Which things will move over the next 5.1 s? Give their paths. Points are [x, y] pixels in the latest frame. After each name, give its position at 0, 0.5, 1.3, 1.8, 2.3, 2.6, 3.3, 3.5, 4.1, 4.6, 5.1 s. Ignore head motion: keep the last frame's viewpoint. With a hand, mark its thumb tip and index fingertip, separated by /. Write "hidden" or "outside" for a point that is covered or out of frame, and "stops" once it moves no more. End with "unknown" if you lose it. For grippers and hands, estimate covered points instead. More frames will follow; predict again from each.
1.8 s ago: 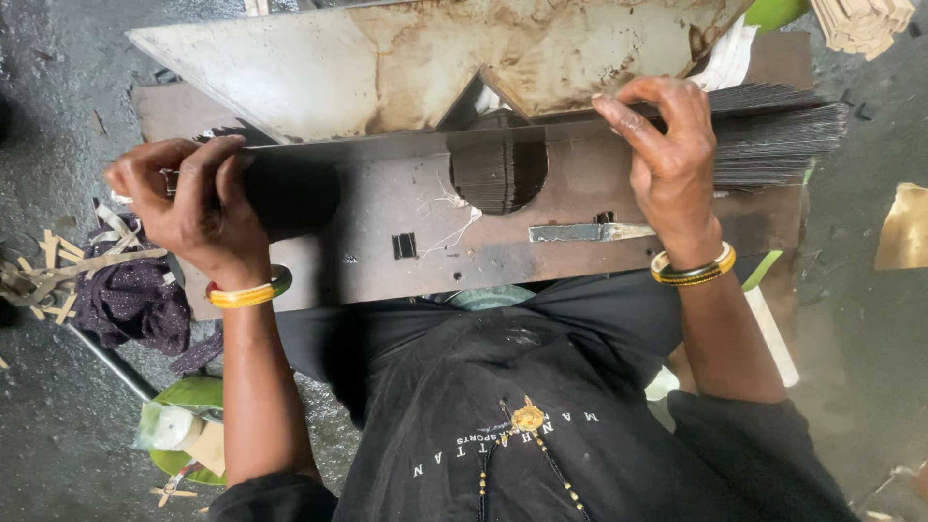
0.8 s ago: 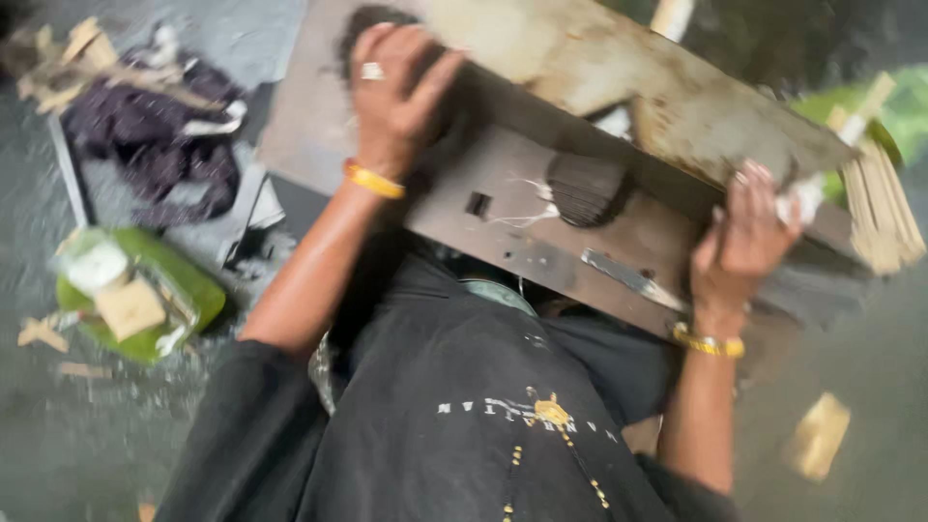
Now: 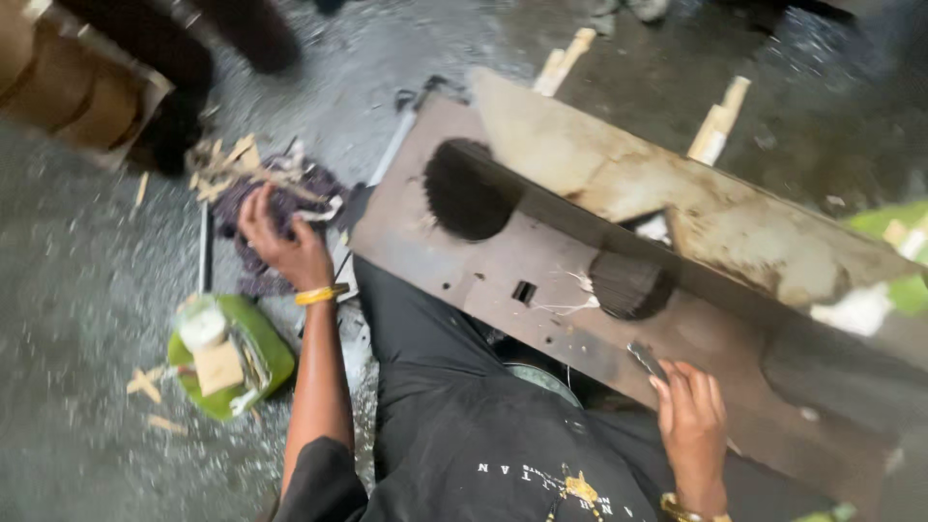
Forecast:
small knife with taped handle: [651, 365] [922, 490] [842, 500] stops
thin V-notched steel sheet: [682, 186] [682, 186] [740, 168] [729, 166] [751, 162] [762, 268] [725, 322] [721, 325] [675, 317] [695, 321] [686, 316]
left hand: [296, 223]/[268, 189] [693, 143]/[749, 88] [686, 217]/[749, 135] [691, 212]/[757, 131] [721, 213]/[807, 119] [702, 239]/[797, 247] [702, 305]/[780, 313] [703, 307]/[778, 315] [701, 310]/[774, 316] [695, 306]/[759, 311] [681, 308]/[762, 318]
right hand: [654, 378]/[664, 359] [901, 493]/[897, 490] [783, 237]/[845, 180] [735, 221]/[805, 181] [767, 208]/[844, 162] [874, 365]/outside outside outside outside outside outside

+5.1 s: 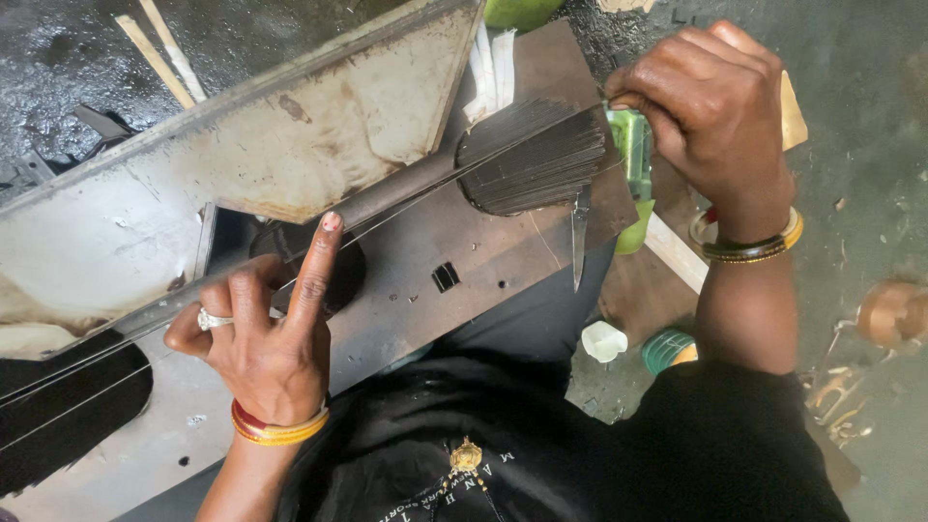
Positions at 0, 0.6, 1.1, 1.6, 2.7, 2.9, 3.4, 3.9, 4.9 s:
thin V-notched steel sheet: [319, 258] [316, 262] [317, 263] [309, 270] [274, 257] [274, 255] [251, 256] [266, 266] hidden
thin V-notched steel sheet: [200, 162] [200, 162] [200, 162] [200, 162] [200, 162] [200, 162] [200, 162] [200, 162] [136, 69]
left hand: [283, 296]/[325, 228] [286, 294]/[324, 230] [289, 293]/[326, 229] [291, 288]/[293, 234] [204, 317]/[179, 336] [203, 315]/[178, 328] [170, 330]/[81, 311] [158, 355]/[81, 334] [177, 152]/[21, 54]
right hand: [626, 98]/[630, 97] [623, 96]/[629, 98] [625, 95]/[634, 99] [633, 108]/[630, 105] [639, 75]/[622, 61] [632, 81]/[610, 65] [525, 138]/outside [476, 195]/[433, 71] [202, 140]/[95, 14]

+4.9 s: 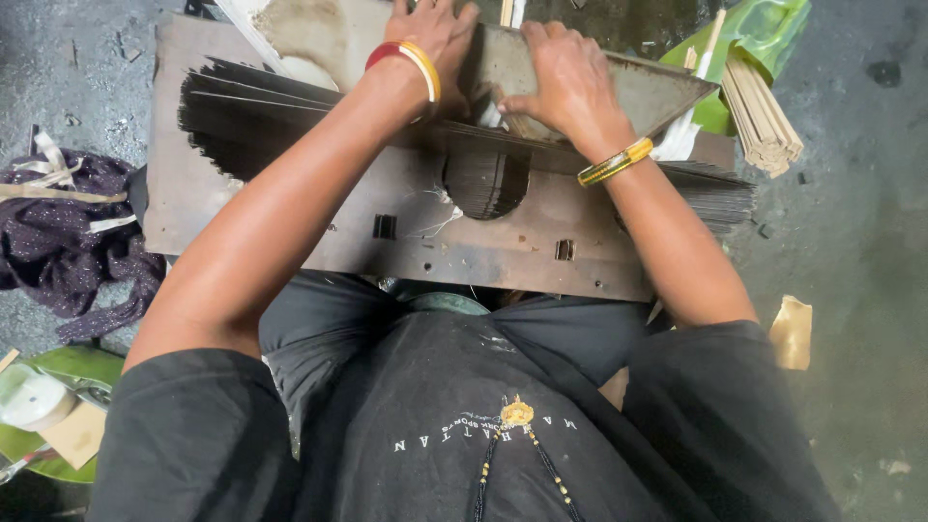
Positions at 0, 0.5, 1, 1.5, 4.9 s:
thin V-notched steel sheet: [500, 55] [499, 53] [511, 36] [433, 268] [453, 193]
left hand: [463, 103]/[466, 8] [457, 97]/outside [473, 67]/outside [337, 256]/[349, 235] unknown
right hand: [501, 106]/[527, 24] [504, 97]/[535, 27] [517, 92]/outside [555, 283]/[574, 281] [552, 254]/[566, 240]

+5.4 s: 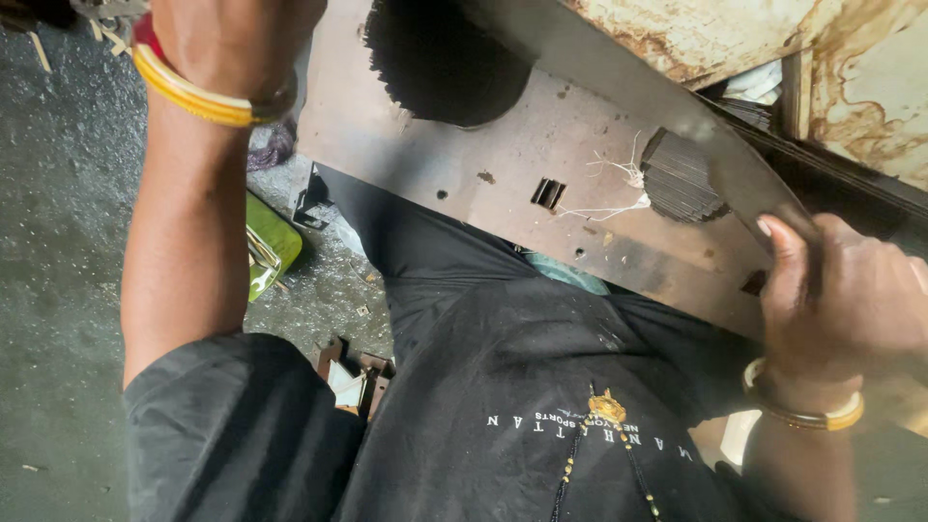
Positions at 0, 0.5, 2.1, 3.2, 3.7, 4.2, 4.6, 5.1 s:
thin V-notched steel sheet: [682, 116] [721, 118] [741, 123] [780, 157] [761, 152] [773, 154] [778, 152] [788, 153]
right hand: [775, 239]/[819, 230] [798, 251]/[830, 234] [793, 254]/[827, 247] [832, 245]/[874, 241] [867, 241]/[905, 240] [867, 240]/[901, 233] [866, 243]/[908, 227] [887, 227]/[918, 210]

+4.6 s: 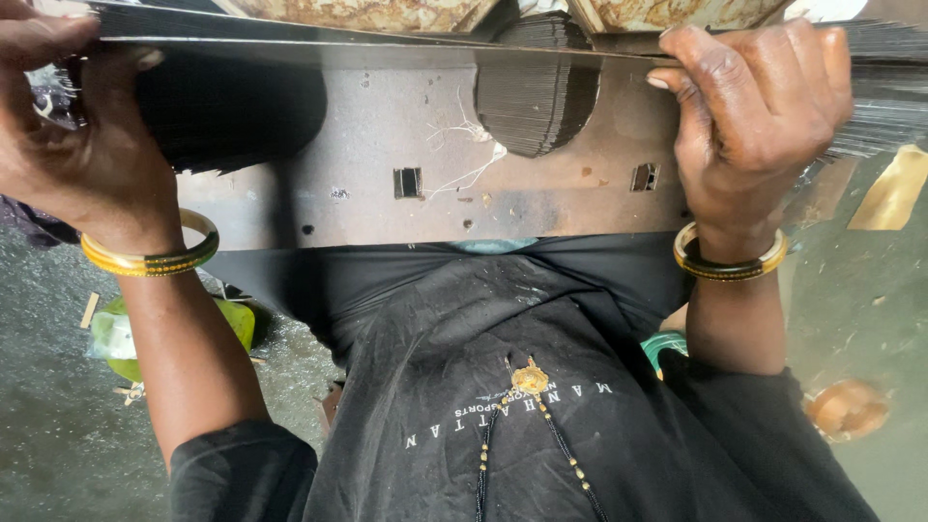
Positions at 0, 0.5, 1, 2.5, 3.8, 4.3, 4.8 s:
thin V-notched steel sheet: hidden hidden hidden outside [591, 52] [550, 47] [521, 56]
left hand: [131, 64]/[91, 37] [120, 59]/[114, 32] [195, 31]/[188, 32] outside [525, 51]/outside [545, 55]/outside [539, 49]/outside
right hand: [663, 94]/[682, 62] [676, 67]/[682, 38] [696, 38]/[690, 9] outside unknown

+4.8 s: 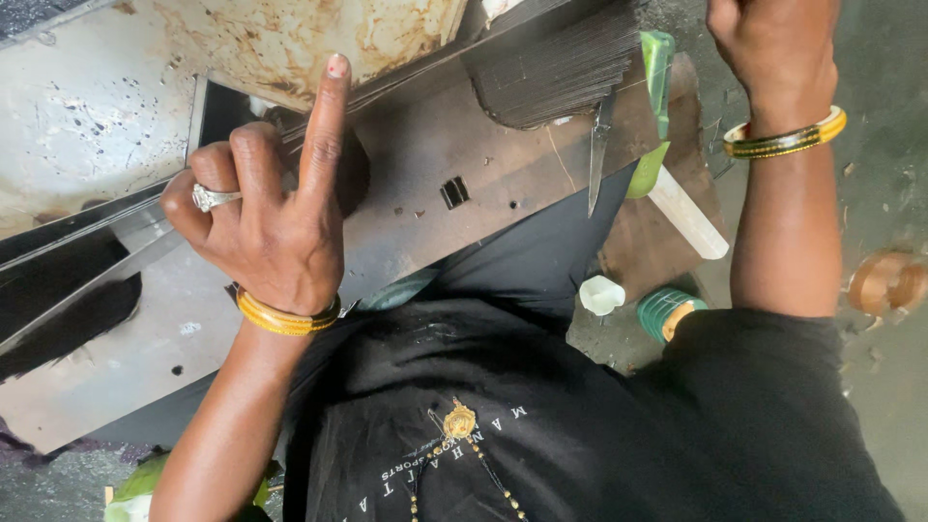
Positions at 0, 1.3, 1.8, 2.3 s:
thin V-notched steel sheet: [326, 138] [298, 135] [244, 175] [262, 137]
left hand: [282, 157]/[319, 78] [212, 194]/[189, 176] [201, 214]/[174, 215] [207, 199]/[127, 165]
right hand: [738, 13]/[738, 6] outside unknown

